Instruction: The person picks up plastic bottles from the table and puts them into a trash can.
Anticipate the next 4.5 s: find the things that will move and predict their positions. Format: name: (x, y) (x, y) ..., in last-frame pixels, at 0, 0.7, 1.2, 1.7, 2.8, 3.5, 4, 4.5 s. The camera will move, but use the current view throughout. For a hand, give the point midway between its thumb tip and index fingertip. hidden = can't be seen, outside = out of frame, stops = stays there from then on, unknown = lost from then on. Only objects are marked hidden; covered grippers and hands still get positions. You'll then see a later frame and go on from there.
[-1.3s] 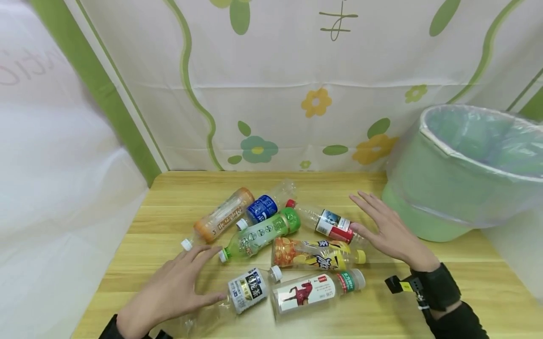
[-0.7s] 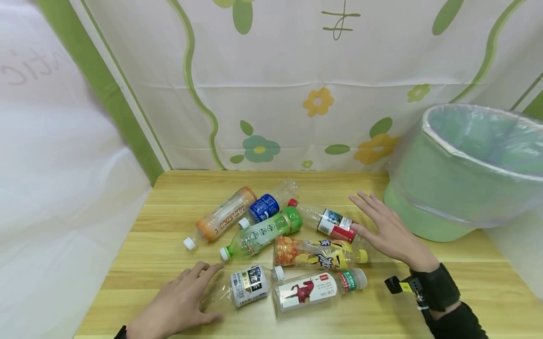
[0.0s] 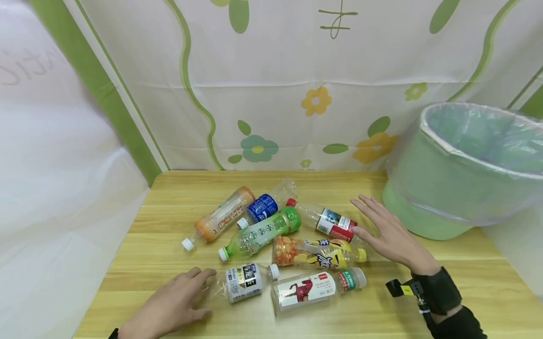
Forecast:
clear bottle with white and black tea label: (227, 287) (221, 263) (229, 238) (253, 223) (284, 206) (311, 205) (324, 208) (330, 214)
left hand: (212, 298) (204, 274) (214, 250) (235, 229) (268, 209) (297, 209) (311, 211) (317, 215)

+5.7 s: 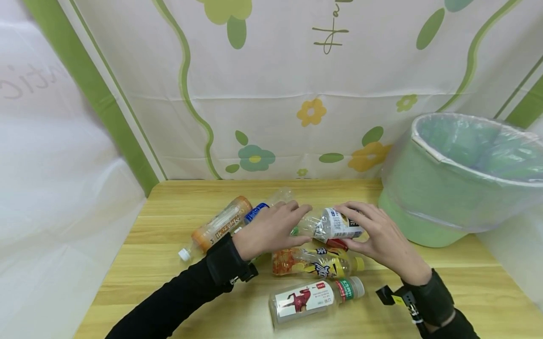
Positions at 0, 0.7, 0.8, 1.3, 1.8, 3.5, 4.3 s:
clear bottle with white and black tea label: (327, 224) (335, 223) (337, 223) (341, 224) (347, 225) (448, 160) hidden
left hand: (312, 226) (288, 219) (283, 218) (257, 222) (228, 232) unknown
right hand: (340, 226) (352, 226) (353, 226) (357, 226) (362, 227) (480, 164) unknown

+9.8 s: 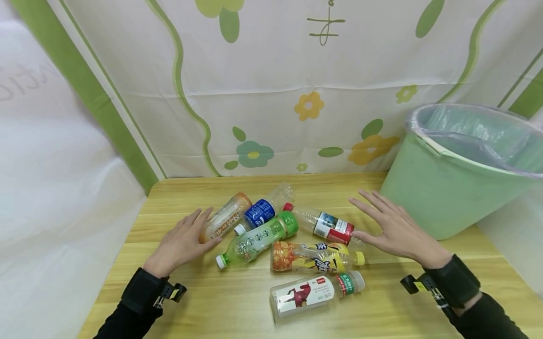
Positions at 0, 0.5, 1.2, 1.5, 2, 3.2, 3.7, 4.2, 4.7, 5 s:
peach-orange label bottle with white cap: (219, 222) (218, 222) (215, 218) (214, 214) (220, 198) (270, 180) (283, 188) (298, 197) (309, 207) (316, 213)
left hand: (214, 225) (208, 231) (202, 230) (201, 224) (206, 206) (256, 187) (270, 194) (285, 204) (296, 213) (301, 217)
right hand: (355, 219) (355, 218) (355, 220) (356, 218) (358, 215) (364, 206) (361, 204) (356, 207) (349, 211) (344, 216)

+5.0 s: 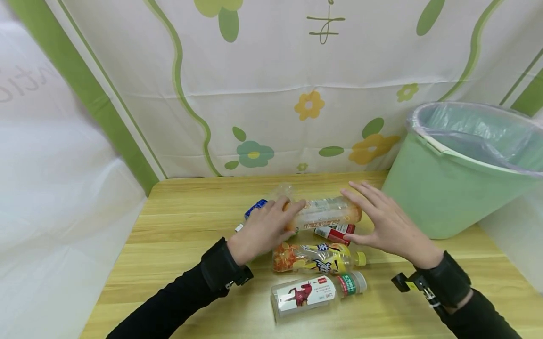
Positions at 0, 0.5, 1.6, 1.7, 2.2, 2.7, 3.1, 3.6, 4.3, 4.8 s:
peach-orange label bottle with white cap: (317, 214) (322, 220) (322, 223) (322, 223) (325, 222) (327, 220) (329, 219) (334, 216) (340, 212) (346, 206)
left hand: (302, 218) (306, 224) (306, 226) (304, 226) (295, 224) (285, 222) (264, 219) (232, 220) unknown
right hand: (345, 216) (345, 222) (346, 224) (346, 224) (350, 223) (353, 221) (356, 221) (361, 219) (366, 213) (375, 208)

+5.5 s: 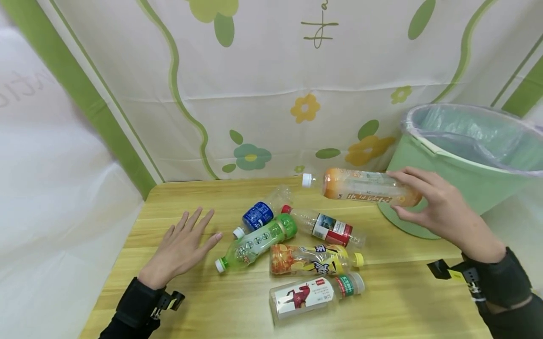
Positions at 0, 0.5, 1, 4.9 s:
peach-orange label bottle with white cap: (363, 186) (381, 169) (408, 145) hidden
right hand: (394, 191) (417, 176) (449, 151) (494, 133)

